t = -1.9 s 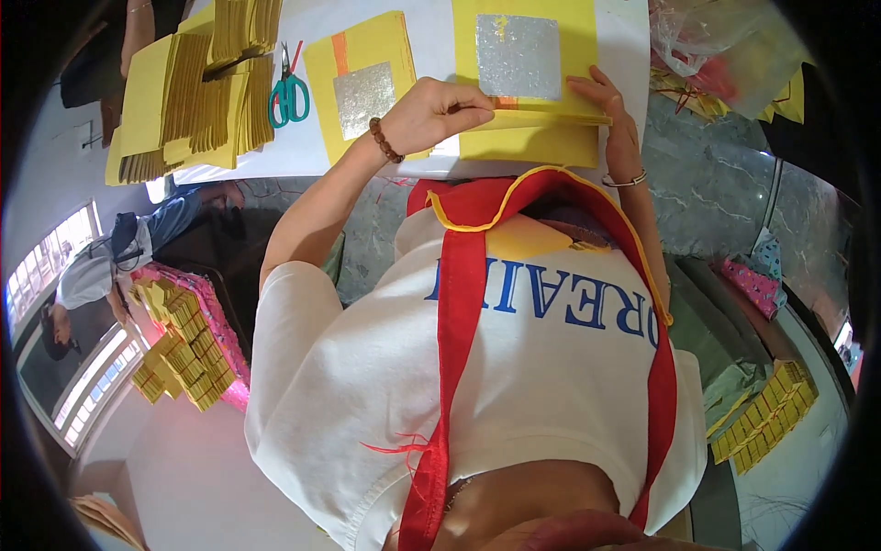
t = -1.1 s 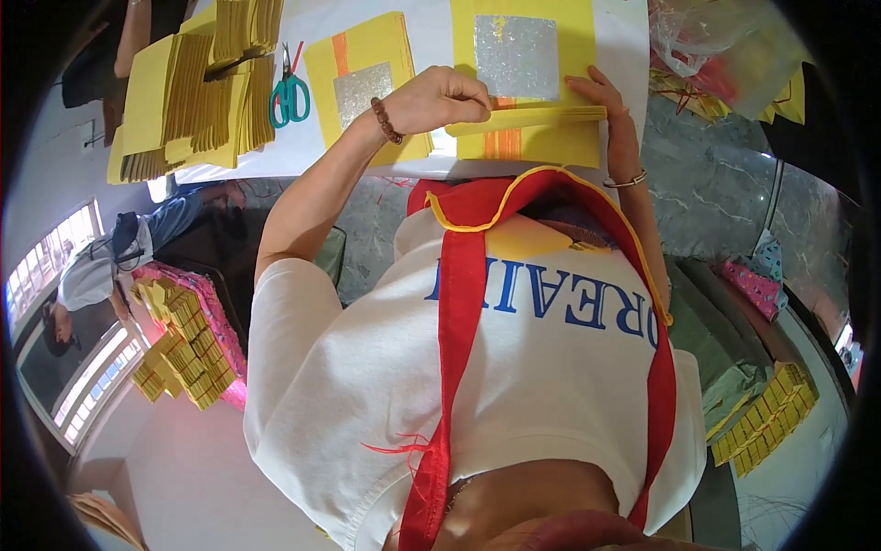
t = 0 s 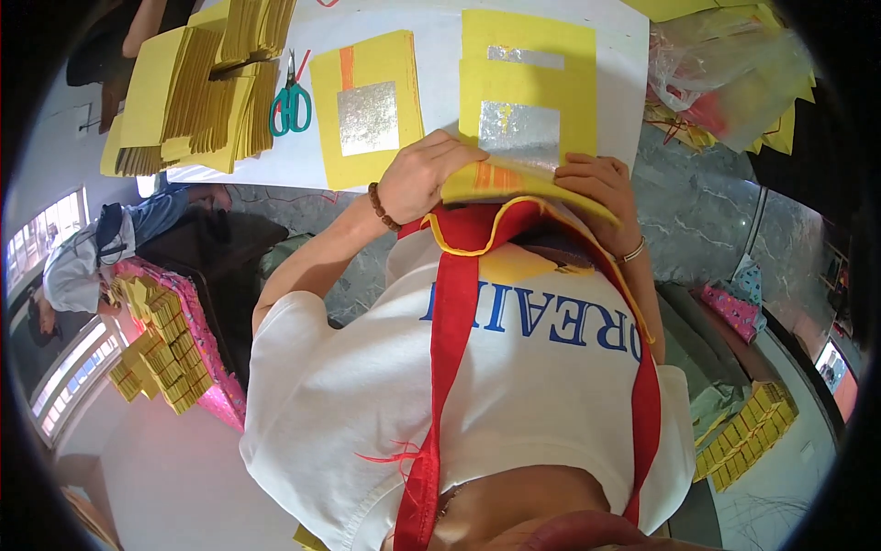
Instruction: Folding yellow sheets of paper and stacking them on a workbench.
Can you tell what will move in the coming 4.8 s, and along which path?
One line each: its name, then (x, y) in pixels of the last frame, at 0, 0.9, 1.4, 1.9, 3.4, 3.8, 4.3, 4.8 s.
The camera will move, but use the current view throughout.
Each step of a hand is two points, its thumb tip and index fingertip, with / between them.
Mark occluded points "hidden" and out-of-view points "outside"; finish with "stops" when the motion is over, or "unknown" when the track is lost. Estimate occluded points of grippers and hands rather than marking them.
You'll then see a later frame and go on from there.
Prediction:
yellow foil-patched paper bundle: (526, 145) (523, 111) (524, 108) (524, 116) outside outside outside outside
left hand: (466, 178)/(485, 154) (479, 119)/(484, 112) (469, 78)/(456, 60) (547, 146)/(551, 99) (459, 3)/outside outside outside outside
right hand: (566, 201)/(562, 178) (567, 126)/(578, 100) (564, 123)/(576, 99) (566, 130)/(583, 102) (607, 142)/(612, 120) (581, 144)/(589, 126) (580, 147)/(590, 127) unknown

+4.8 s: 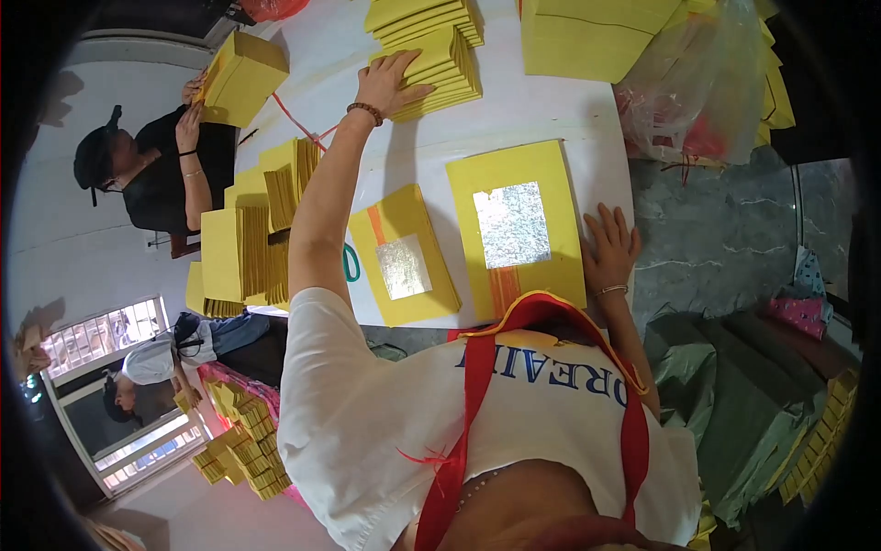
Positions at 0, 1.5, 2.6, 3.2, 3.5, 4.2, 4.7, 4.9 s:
left hand: (431, 89)/(417, 52) (430, 92)/(451, 60) (432, 102)/(442, 81) (427, 97)/(443, 81) (435, 101)/(450, 89) (438, 82)/(435, 43) (382, 109)/(344, 132) (401, 87)/(376, 121)

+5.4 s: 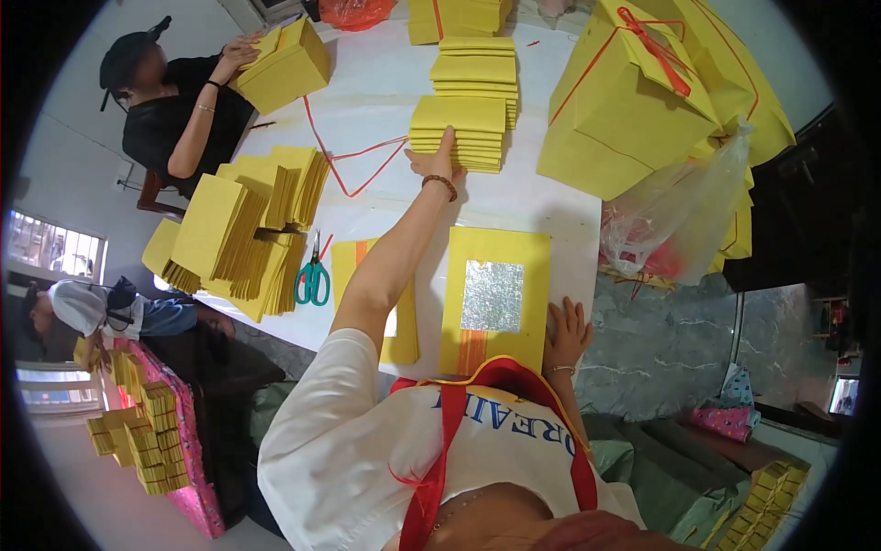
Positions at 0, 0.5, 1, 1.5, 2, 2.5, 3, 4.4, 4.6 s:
stack of folded yellow papers: (458, 142) (463, 139) (465, 162) hidden hidden hidden hidden hidden hidden
stack of large yellow sheets with silver foil: (496, 299) (496, 299) (496, 299) (494, 309) (499, 323) (489, 394) stops
left hand: (451, 130)/(412, 146) (460, 129)/(410, 144) (415, 225)/(420, 216) (445, 293)/(448, 270) (464, 296)/(458, 265) (467, 366)/(481, 345) (468, 353)/(473, 344) (469, 336)/(470, 338) (469, 331)/(470, 333)

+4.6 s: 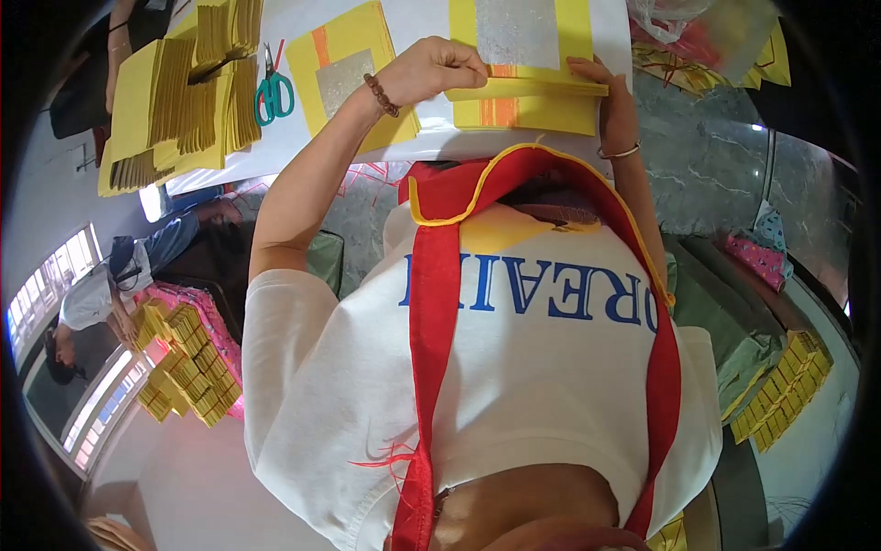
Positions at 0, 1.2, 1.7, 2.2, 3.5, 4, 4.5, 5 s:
left hand: (478, 79)/(480, 84) (497, 99)/(495, 99) (496, 71)/(486, 75) (463, 79)/(490, 45) (471, 60)/(459, 52) (458, 25)/outside (546, 89)/(545, 40) (532, 90)/(539, 44)
right hand: (615, 72)/(572, 66) (570, 101)/(569, 76) (572, 91)/(569, 65) (581, 82)/(573, 60) (571, 70)/(580, 43) (570, 70)/(579, 46) (568, 81)/(575, 57) unknown

